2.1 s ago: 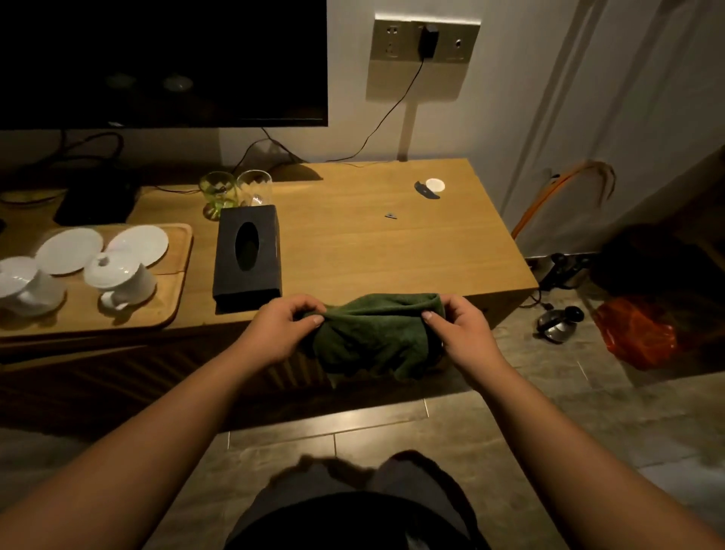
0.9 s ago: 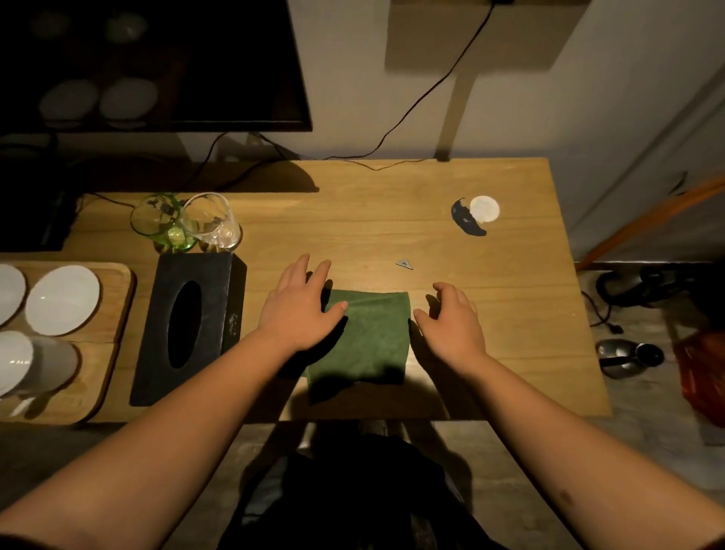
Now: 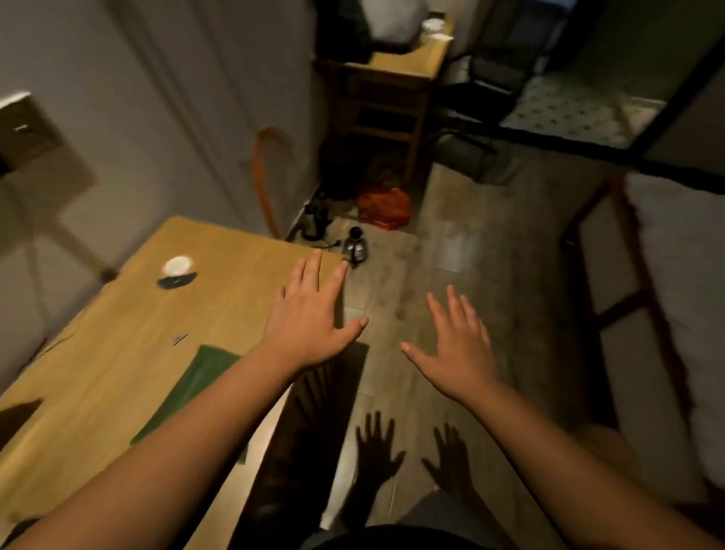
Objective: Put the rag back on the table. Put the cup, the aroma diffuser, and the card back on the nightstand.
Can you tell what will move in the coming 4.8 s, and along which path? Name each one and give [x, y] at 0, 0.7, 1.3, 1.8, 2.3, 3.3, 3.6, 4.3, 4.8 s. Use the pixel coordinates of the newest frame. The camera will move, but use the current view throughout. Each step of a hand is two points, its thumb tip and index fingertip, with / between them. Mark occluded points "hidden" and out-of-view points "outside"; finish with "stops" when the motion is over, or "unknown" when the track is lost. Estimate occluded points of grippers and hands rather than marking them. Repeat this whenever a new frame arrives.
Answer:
left hand: [365, 314]/[343, 259] outside outside outside unknown
right hand: [402, 342]/[430, 291] outside unknown

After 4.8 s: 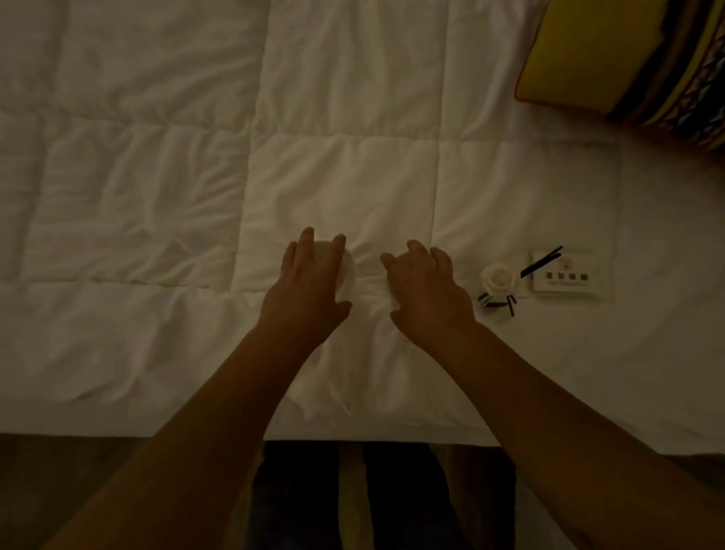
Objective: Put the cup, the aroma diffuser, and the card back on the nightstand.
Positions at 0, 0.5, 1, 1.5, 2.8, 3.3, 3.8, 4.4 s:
white cup: [332, 266] [337, 270] [399, 311] [637, 486] outside outside outside outside
white cup: [406, 276] [402, 281] [457, 351] [683, 549] outside outside outside outside
left hand: [350, 304]/[338, 232] [342, 307]/[352, 246] [394, 350]/[432, 293] [619, 517]/[695, 498] outside outside outside outside
right hand: [395, 306]/[385, 251] [393, 308]/[383, 260] [426, 368]/[452, 316] [642, 546]/[701, 520] outside outside outside outside

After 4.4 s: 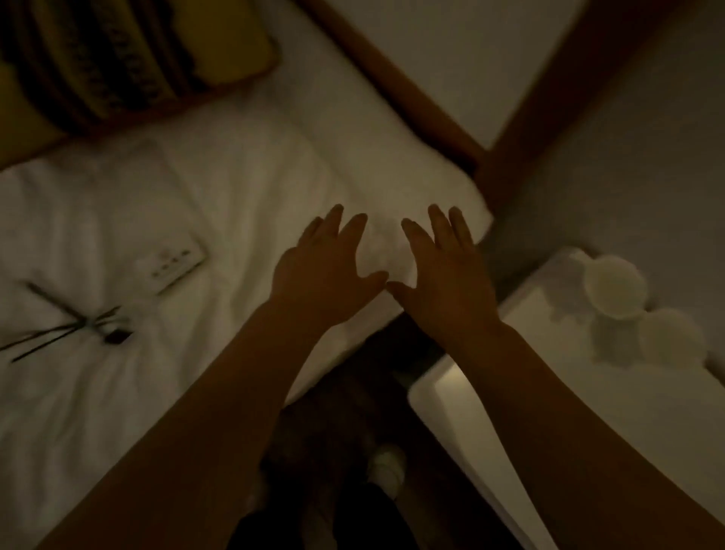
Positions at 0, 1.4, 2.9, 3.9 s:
reed aroma diffuser with white rose: [102, 327] [97, 327] [650, 435] [709, 415]
small white sign card: [170, 265] [176, 282] [676, 470] outside
left hand: [388, 269]/[359, 205] [101, 325]/[94, 311] [671, 449]/[669, 421] [712, 419]/outside
right hand: [385, 279]/[407, 217] [156, 315]/[158, 265] [712, 488]/[711, 475] outside

